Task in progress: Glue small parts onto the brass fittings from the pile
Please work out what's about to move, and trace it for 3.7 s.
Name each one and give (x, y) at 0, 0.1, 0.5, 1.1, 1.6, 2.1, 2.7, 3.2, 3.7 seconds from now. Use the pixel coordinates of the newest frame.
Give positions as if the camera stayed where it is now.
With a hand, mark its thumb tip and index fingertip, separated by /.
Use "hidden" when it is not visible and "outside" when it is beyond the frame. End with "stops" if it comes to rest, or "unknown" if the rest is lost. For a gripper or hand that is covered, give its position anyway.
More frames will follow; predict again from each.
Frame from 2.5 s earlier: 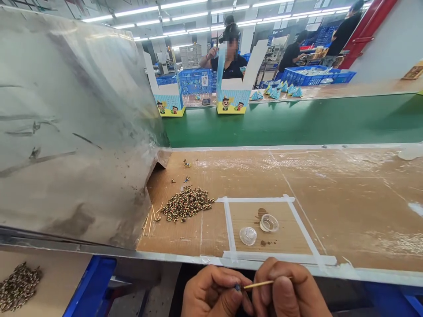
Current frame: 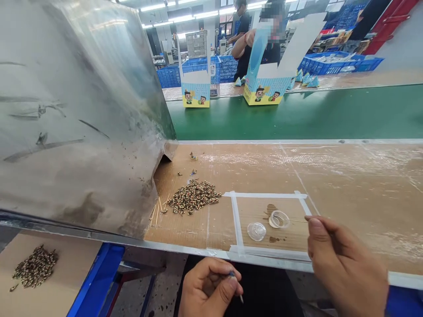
small blue plastic part: (232, 275) (223, 273) (185, 263) (173, 269) (192, 256) (214, 267) (223, 279) (230, 290) (232, 298)
wooden toothpick: (299, 220) (285, 220) (282, 222) stops
small brass fitting: hidden hidden hidden hidden hidden (221, 268) (228, 277) (235, 291) (236, 301)
left hand: (236, 278)/(232, 276) (228, 275)/(224, 276) (191, 264)/(187, 265) (177, 268)/(176, 270) (196, 259)/(194, 259) (217, 270)/(217, 270) (228, 281)/(227, 282) (230, 297)/(232, 294) (229, 305)/(231, 304)
right hand: (307, 222)/(302, 223) (294, 221)/(289, 220) (246, 245)/(242, 241) (202, 227)/(201, 228) (213, 234)/(210, 236) (225, 267)/(222, 271) (235, 283)/(228, 288) (242, 291)/(241, 309) (245, 304)/outside

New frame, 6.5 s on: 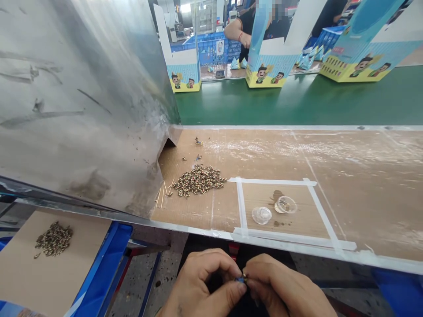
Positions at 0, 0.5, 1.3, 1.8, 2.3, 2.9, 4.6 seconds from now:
left hand: (242, 286)/(241, 286) (241, 286)/(243, 283) (248, 285)/(243, 275) (244, 283)/(238, 283) (245, 281)/(242, 281) (242, 276)/(240, 279) (249, 280)/(246, 293)

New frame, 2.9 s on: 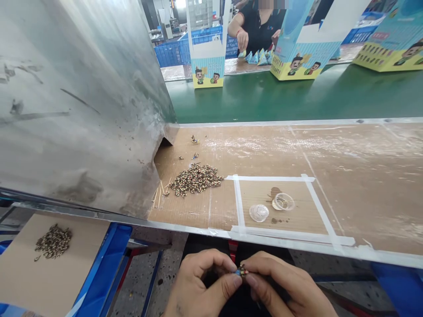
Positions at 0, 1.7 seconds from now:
small blue plastic part: (238, 273) (244, 284)
left hand: (239, 275)/(238, 278) (246, 280)/(243, 293)

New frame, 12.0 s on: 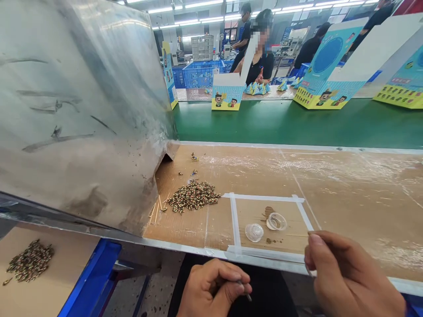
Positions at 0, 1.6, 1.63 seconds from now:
small blue plastic part: (239, 282) (193, 253) (197, 255)
wooden toothpick: (297, 235) (275, 224) (275, 224)
left hand: (245, 282)/(238, 286) (197, 256)/(196, 255) (200, 257)/(199, 256)
right hand: (307, 232)/(305, 236) (208, 247)/(208, 257) (212, 252)/(210, 260)

